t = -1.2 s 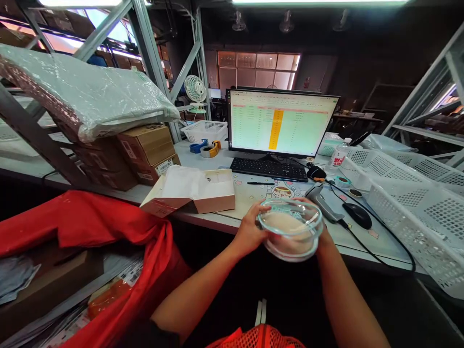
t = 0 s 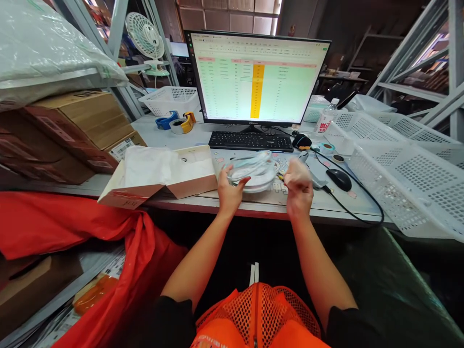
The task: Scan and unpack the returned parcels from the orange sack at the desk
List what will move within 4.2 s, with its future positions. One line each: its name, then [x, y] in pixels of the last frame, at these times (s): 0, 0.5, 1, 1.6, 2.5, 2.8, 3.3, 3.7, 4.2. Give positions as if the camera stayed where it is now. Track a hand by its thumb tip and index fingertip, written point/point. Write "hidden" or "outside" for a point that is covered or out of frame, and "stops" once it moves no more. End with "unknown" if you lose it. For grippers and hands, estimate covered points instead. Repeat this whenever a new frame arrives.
pink silicone adhesive bra: [297, 174] [277, 202] [268, 224] [258, 251] [274, 251] [274, 252] [272, 260] [281, 263] [274, 220]
left hand: [249, 176]/[233, 167] [279, 225]/[272, 206] [251, 228]/[244, 234] [226, 211]/[218, 215] [261, 237]/[270, 225] [262, 237]/[272, 227] [255, 241]/[266, 248] [269, 237]/[270, 213] [259, 205]/[260, 213]
right hand: [294, 178]/[298, 173] [290, 209]/[281, 200] [292, 221]/[284, 216] [285, 257]/[284, 247] [280, 240]/[276, 229] [280, 241]/[276, 231] [280, 246]/[284, 239] [275, 240]/[277, 228] [280, 224]/[285, 208]

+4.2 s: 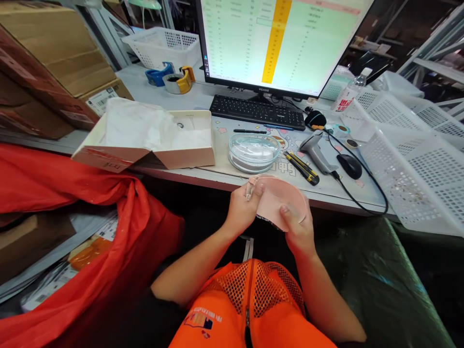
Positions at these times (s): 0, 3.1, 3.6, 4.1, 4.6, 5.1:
clear oval plastic case: [253, 152] hidden [282, 174] [267, 196] [271, 254] [271, 251]
pink silicone adhesive bra: [279, 201] hidden [280, 175] [266, 199] [276, 256] [276, 255]

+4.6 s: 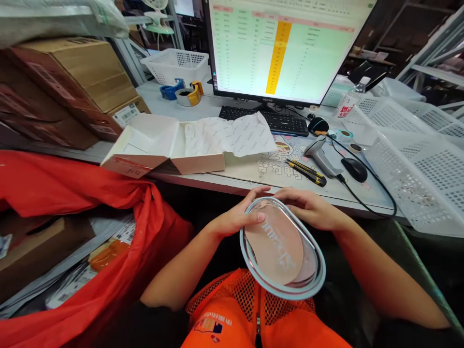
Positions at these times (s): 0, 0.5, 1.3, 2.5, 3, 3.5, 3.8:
clear oval plastic case: [282, 248] [283, 246] [267, 175] [269, 163] stops
pink silicone adhesive bra: [286, 253] [286, 253] [268, 177] hidden hidden hidden hidden
pink and cream product box: [167, 148] [167, 148] [167, 148] [170, 151] [155, 146] [194, 134] [203, 148]
white tissue paper: [232, 135] [232, 135] [232, 135] [196, 125] [170, 138] hidden hidden
left hand: [266, 217]/[271, 190] [268, 213]/[273, 192] [247, 164]/[240, 160] [104, 167]/[135, 169] [104, 136]/[79, 131] [182, 161]/[188, 139] [198, 181]/[172, 142]
right hand: [282, 209]/[268, 201] [283, 210]/[281, 212] [286, 202]/[283, 204] [226, 131]/[225, 114] [178, 158]/[182, 162] [220, 151]/[211, 151] [228, 120]/[222, 124]

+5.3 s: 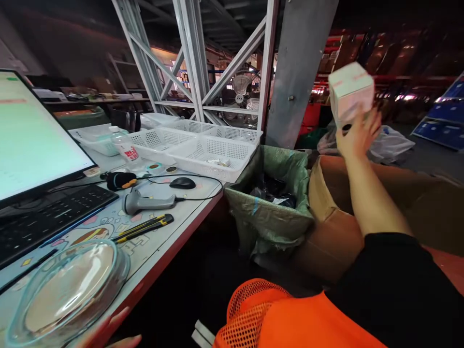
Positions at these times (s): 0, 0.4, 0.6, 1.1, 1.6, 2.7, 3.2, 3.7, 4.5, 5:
black computer mouse: [183, 183] [183, 183] [183, 183] [182, 188] [190, 188] stops
right hand: [331, 131]/[352, 120] [251, 180]/[250, 176] [210, 179]/[207, 178] [179, 190]/[176, 184] [182, 194]/[178, 186] [182, 196]/[172, 187] unknown

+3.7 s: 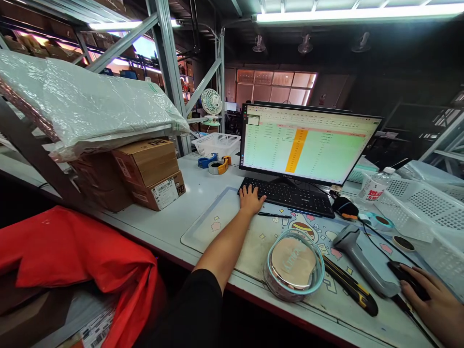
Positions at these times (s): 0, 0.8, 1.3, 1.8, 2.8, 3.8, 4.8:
left hand: [265, 196]/[256, 188] [264, 196]/[256, 188] [264, 196]/[257, 188] [264, 196]/[257, 188] [265, 198]/[259, 192] [268, 200]/[263, 193] [302, 296]/[301, 252]

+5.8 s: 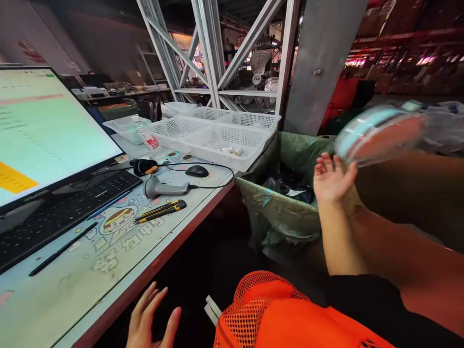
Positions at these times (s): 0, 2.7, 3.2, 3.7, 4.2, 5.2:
gray barcode scanner: [164, 188] [164, 188] [155, 193] outside [136, 200] [82, 214]
right hand: [344, 160]/[328, 158] [152, 196]/[150, 187] [163, 200]/[170, 188] [18, 298]/[87, 258] [160, 198]/[171, 190] [101, 210]/[109, 209]

